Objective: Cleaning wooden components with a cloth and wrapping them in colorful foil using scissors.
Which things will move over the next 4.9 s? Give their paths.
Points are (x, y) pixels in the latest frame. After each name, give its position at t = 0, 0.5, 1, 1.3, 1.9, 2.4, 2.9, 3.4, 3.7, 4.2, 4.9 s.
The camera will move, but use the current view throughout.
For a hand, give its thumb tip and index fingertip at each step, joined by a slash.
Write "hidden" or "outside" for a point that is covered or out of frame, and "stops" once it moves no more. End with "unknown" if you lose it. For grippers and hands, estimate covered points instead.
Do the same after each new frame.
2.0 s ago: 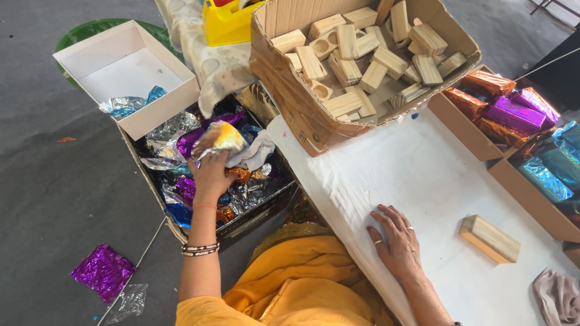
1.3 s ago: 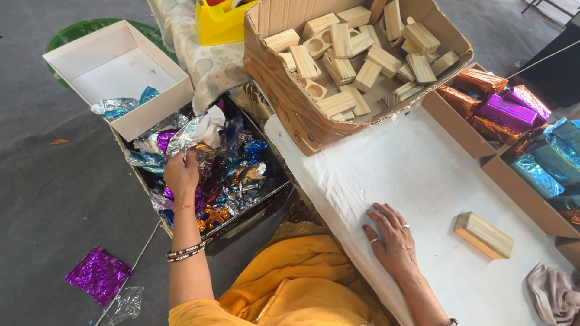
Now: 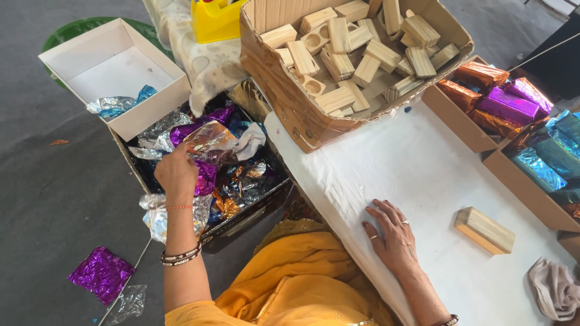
dark blue foil sheet: hidden (279, 216) (356, 232) (386, 228) (376, 215) (353, 188) (351, 187) (352, 229) (348, 230) (354, 214) (336, 201)
orange foil sheet: hidden (317, 218) (361, 256) (401, 255) (405, 233) (394, 218) (349, 213) (387, 199) (388, 203) (423, 203) (396, 195)
purple foil sheet: (204, 177) (309, 189) (402, 216) (425, 210) (426, 211) (442, 211) (412, 210) (458, 172) (446, 176) hidden hidden
left hand: (189, 162)/(192, 151) (301, 178)/(305, 170) (390, 208)/(398, 194) (371, 233)/(379, 194) (376, 216)/(377, 207) (343, 173)/(338, 182) (346, 194)/(352, 187) (366, 193)/(364, 188) (356, 186)/(351, 183) (351, 185)/(341, 187) (331, 171)/(333, 174)
right hand: (367, 226)/(369, 209) (363, 229)/(372, 207) (393, 229)/(386, 217) (429, 226)/(409, 213) (425, 227)/(404, 211) (435, 217)/(419, 205) (400, 214)/(410, 204) (408, 221)/(409, 203) (415, 222)/(419, 198) (414, 215)/(412, 207) (412, 217)/(425, 203)

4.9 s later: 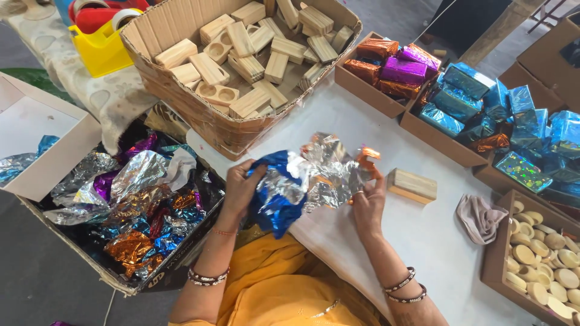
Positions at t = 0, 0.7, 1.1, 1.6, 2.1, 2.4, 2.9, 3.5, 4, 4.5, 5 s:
dark blue foil sheet: (279, 192) (309, 211) (296, 213) (287, 211) (295, 203) (284, 186) (303, 237) (317, 239) (317, 209) (318, 198) (323, 195)
orange foil sheet: (333, 170) (361, 182) (320, 200) (322, 216) (330, 206) (344, 203) (338, 189) (332, 210) (296, 174) (203, 161) (131, 170)
purple foil sheet: hidden hidden hidden hidden hidden hidden hidden hidden hidden (227, 168) (172, 199)
left hand: (267, 166)/(270, 167) (306, 178)/(306, 177) (293, 173)/(290, 171) (296, 177)/(293, 172) (287, 173)/(288, 167) (265, 163)/(267, 158) (306, 196)/(310, 188) (325, 198)/(324, 187) (307, 181)/(303, 171) (187, 164)/(191, 160) (168, 189)/(128, 175)
right hand: (356, 185)/(363, 169) (361, 190)/(349, 180) (390, 193)/(353, 172) (335, 200)/(334, 183) (344, 187)/(343, 183) (362, 180)/(361, 176) (358, 184)/(360, 175) (336, 194)/(341, 176) (334, 203)/(336, 182) (351, 197)/(345, 183) (351, 193)/(346, 186)

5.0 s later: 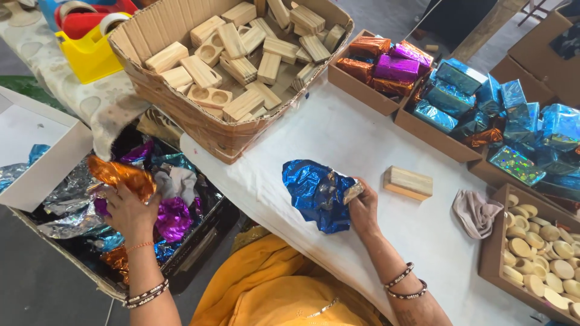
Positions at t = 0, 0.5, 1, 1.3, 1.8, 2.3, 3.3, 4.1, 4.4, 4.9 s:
dark blue foil sheet: (319, 195) (332, 179) (407, 157) (404, 155) (403, 156) (405, 151) (399, 163) (415, 176) (414, 163) (412, 157)
orange foil sheet: (122, 177) (143, 172) (143, 172) hidden hidden hidden hidden hidden hidden hidden
left hand: (162, 195)/(120, 182) (261, 170)/(248, 151) (402, 149)/(396, 150) (384, 143)/(383, 147) (386, 146)/(381, 153) (382, 140)/(381, 146) (387, 148)/(389, 145) (395, 147)/(402, 133) (408, 173)/(411, 161) (396, 150)/(399, 143)
right hand: (347, 191)/(342, 184) (358, 181)/(351, 183) (409, 192)/(425, 182) (417, 185)/(431, 178) (422, 181)/(439, 174) (436, 184)/(449, 180) (441, 187)/(462, 185) (448, 188)/(445, 188) (438, 185)/(436, 186) (438, 184)/(435, 184)

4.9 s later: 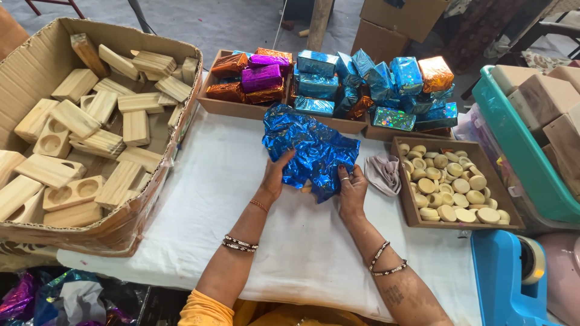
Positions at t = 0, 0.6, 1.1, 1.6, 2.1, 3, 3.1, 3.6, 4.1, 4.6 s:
wooden block: (307, 187) (307, 187) (312, 176) (340, 170) (339, 171) (336, 172) (336, 172) (336, 172) (341, 168) (329, 164)
dark blue foil sheet: (310, 152) (305, 156) (279, 132) (306, 150) (309, 170) (294, 179) (296, 182) (293, 174) (296, 172) (305, 183)
left hand: (293, 153)/(295, 144) (290, 155)/(290, 144) (264, 142)/(262, 136) (285, 155)/(282, 144) (295, 176)/(300, 168) (294, 170)/(294, 158) (298, 177)/(297, 163) (293, 180)/(275, 155) (297, 180)/(300, 158) (309, 199)/(313, 175)
right hand: (341, 165)/(339, 165) (338, 169)/(339, 164) (309, 184)/(315, 164) (333, 175)/(348, 154) (320, 183)/(321, 169) (297, 217)/(290, 194) (299, 216)/(291, 194) (317, 182)/(320, 167) (331, 177)/(343, 157) (324, 173)/(339, 156)

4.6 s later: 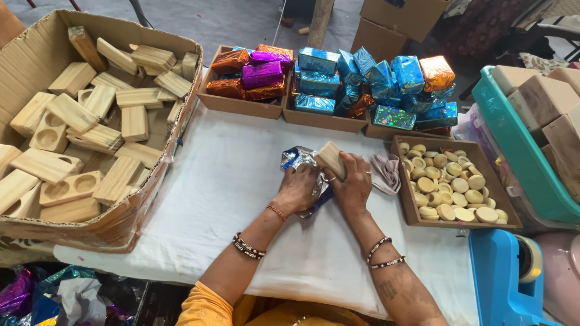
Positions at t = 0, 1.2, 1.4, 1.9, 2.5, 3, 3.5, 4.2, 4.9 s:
dark blue foil sheet: (306, 179) (300, 180) (299, 183) (298, 182) (298, 181) (299, 182) (296, 181) (315, 179) (130, 217)
left hand: (311, 196)/(315, 172) (284, 156)/(280, 143) (285, 155)/(281, 146) (290, 153)/(291, 141) (290, 159)/(288, 128) (296, 159)/(295, 133) (285, 154)/(281, 125) (314, 191)/(314, 164) (111, 244)/(99, 228)
right hand: (327, 170)/(342, 153) (315, 180)/(317, 167) (303, 194)/(304, 176) (300, 201)/(298, 180) (300, 202)/(298, 183) (300, 202)/(297, 184) (302, 196)/(300, 180) (329, 171)/(342, 154) (333, 158)/(339, 152)

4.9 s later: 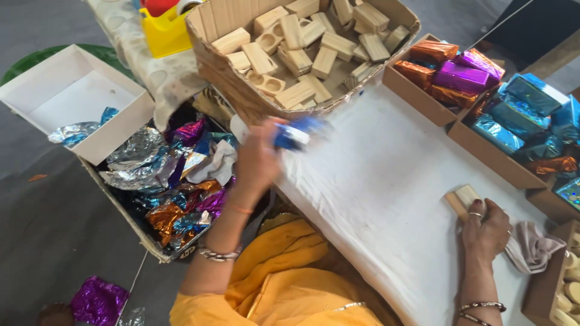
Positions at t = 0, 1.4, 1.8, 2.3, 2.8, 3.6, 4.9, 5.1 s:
light blue foil sheet: hidden (188, 132) (188, 132) hidden hidden hidden (234, 106) (228, 110)
pale grey cloth: (216, 163) (216, 163) (179, 138) (249, 167) stops
left hand: (273, 143)/(278, 127) (188, 190)/(177, 187) (183, 175)/(136, 162) (243, 174)/(244, 172) (247, 168)/(245, 166) (186, 149)/(153, 137) (249, 144)/(251, 142) (240, 149)/(244, 145)

